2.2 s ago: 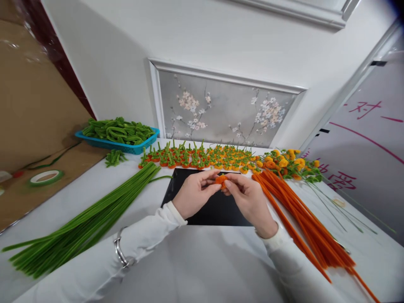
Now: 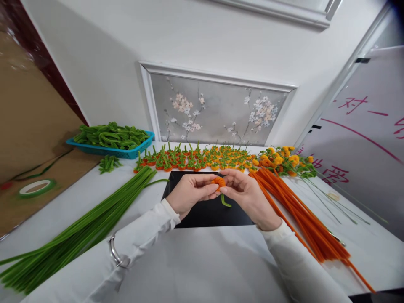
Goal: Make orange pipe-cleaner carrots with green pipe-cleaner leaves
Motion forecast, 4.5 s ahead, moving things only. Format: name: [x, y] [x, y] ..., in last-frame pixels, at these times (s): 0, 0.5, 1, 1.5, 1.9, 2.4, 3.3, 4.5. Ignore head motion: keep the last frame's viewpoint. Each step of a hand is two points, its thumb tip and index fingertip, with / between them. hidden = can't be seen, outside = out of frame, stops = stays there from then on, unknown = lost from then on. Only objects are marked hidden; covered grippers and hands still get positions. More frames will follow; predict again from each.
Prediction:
left hand: [221, 187]/[223, 179] [219, 185]/[220, 178] [215, 183]/[220, 178] [218, 184]/[219, 183] [218, 183]/[218, 181] [220, 187]/[223, 188] [220, 185]/[220, 186] [217, 183]/[217, 186]
right hand: [221, 189]/[220, 175] [222, 186]/[222, 181] [224, 182]/[223, 179] [221, 183]/[221, 185] [221, 187]/[219, 182] [222, 186]/[221, 189] [222, 184]/[217, 182] [218, 192]/[219, 178]

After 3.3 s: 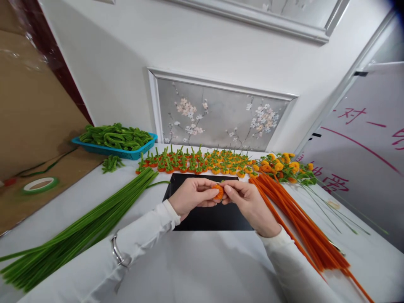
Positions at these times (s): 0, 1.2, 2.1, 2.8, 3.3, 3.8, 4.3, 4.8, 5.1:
left hand: [223, 189]/[223, 190] [219, 186]/[219, 189] [221, 192]/[219, 184] [221, 193]/[226, 190] [222, 191]/[219, 190] [220, 195]/[221, 193] [219, 185]/[219, 180] [216, 193]/[223, 189] [215, 189]/[220, 189]
right hand: [225, 188]/[219, 185] [220, 196]/[221, 181] [226, 190]/[225, 186] [222, 190]/[221, 189] [222, 192]/[221, 189] [221, 192]/[218, 192] [225, 190]/[224, 182] [222, 196]/[217, 192] [221, 195]/[216, 187]

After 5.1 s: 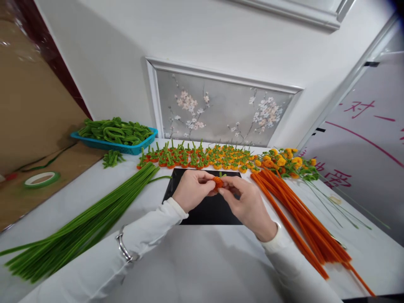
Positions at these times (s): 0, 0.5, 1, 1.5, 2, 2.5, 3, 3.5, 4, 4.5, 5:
orange pipe-cleaner carrot with green stem: [217, 183] [216, 178] [217, 180] [220, 182] [217, 177] [214, 179] [214, 182] [214, 185] [216, 187] [217, 188] [216, 197]
left hand: [217, 184]/[221, 183] [217, 180]/[222, 173] [218, 182]/[224, 179] [223, 180]/[224, 182] [215, 172]/[217, 174] [210, 170]/[217, 177] [213, 183]/[215, 178] [220, 188]/[222, 184] [219, 189]/[222, 185] [223, 189]/[221, 187] [223, 190]/[219, 190]
right hand: [223, 189]/[218, 182] [223, 184]/[218, 177] [224, 184]/[218, 182] [225, 180]/[220, 180] [230, 182]/[225, 169] [230, 181]/[223, 177] [230, 183]/[227, 176] [227, 185]/[218, 185] [218, 187]/[218, 191] [220, 190]/[219, 191] [224, 193]/[218, 198]

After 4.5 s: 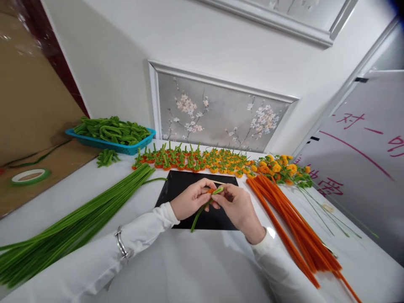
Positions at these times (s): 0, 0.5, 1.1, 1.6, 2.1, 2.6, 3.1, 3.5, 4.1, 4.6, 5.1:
orange pipe-cleaner carrot with green stem: [212, 193] [211, 202] [210, 193] [210, 196] [211, 190] [215, 196] [214, 186] [215, 189] [214, 193] [211, 198] [211, 201]
left hand: [218, 194]/[217, 191] [218, 195]/[214, 195] [211, 193]/[217, 192] [215, 196]/[215, 196] [218, 191]/[215, 187] [220, 193]/[215, 190] [215, 186]/[211, 184] [216, 192]/[211, 187] [217, 190]/[213, 193] [217, 188]/[212, 192] [220, 192]/[212, 198]
right hand: [215, 195]/[215, 195] [219, 197]/[213, 203] [220, 192]/[219, 202] [218, 199]/[216, 204] [224, 190]/[220, 193] [223, 189]/[215, 193] [219, 194]/[218, 197] [218, 193]/[220, 200] [218, 191]/[221, 187] [221, 195]/[217, 197] [221, 198]/[213, 201]

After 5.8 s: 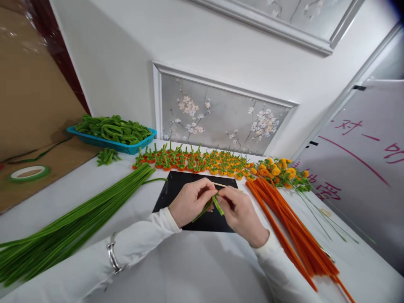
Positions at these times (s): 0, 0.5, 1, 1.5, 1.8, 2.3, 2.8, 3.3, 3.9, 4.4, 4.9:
orange pipe-cleaner carrot with green stem: [213, 199] [214, 193] [213, 190] [215, 196] [212, 209] [213, 208] [212, 210] [212, 202] [215, 199] [213, 199] [211, 202]
left hand: [217, 190]/[214, 196] [214, 177]/[213, 189] [215, 180]/[213, 189] [217, 196]/[214, 193] [218, 205]/[215, 203] [217, 206]/[216, 205] [214, 207]/[216, 208] [212, 198]/[216, 200] [219, 194]/[216, 195] stops
right hand: [220, 197]/[218, 206] [224, 193]/[224, 198] [216, 197]/[224, 194] [221, 194]/[218, 191] [221, 199]/[212, 202] [220, 199]/[216, 205] [216, 197]/[218, 198] [215, 204]/[217, 197] [221, 194]/[224, 191] [217, 197]/[216, 200] [220, 203]/[212, 204]

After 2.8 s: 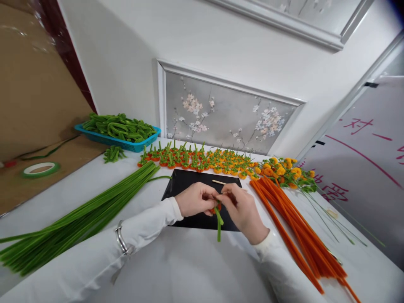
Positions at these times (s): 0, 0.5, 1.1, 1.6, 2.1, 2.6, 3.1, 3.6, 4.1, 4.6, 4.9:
orange pipe-cleaner carrot with green stem: [217, 208] [217, 200] [220, 197] [217, 197] [215, 200] [220, 195] [221, 197] [221, 197] [219, 193] [220, 195] [219, 196]
left hand: [218, 205]/[221, 206] [216, 196]/[221, 198] [224, 192]/[220, 193] [223, 191]/[220, 192] [223, 194]/[220, 196] [222, 191]/[222, 192] [224, 185]/[220, 192] [226, 187]/[220, 193] [222, 188]/[221, 185] [223, 191]/[219, 193] [222, 191]/[218, 194]
right hand: [221, 195]/[222, 197] [220, 202]/[221, 195] [226, 192]/[228, 189] [222, 195]/[221, 198] [224, 201]/[217, 202] [224, 195]/[223, 201] [231, 192]/[227, 193] [228, 193]/[226, 198] [222, 196]/[226, 209] [220, 199]/[219, 205] [222, 199]/[217, 202]

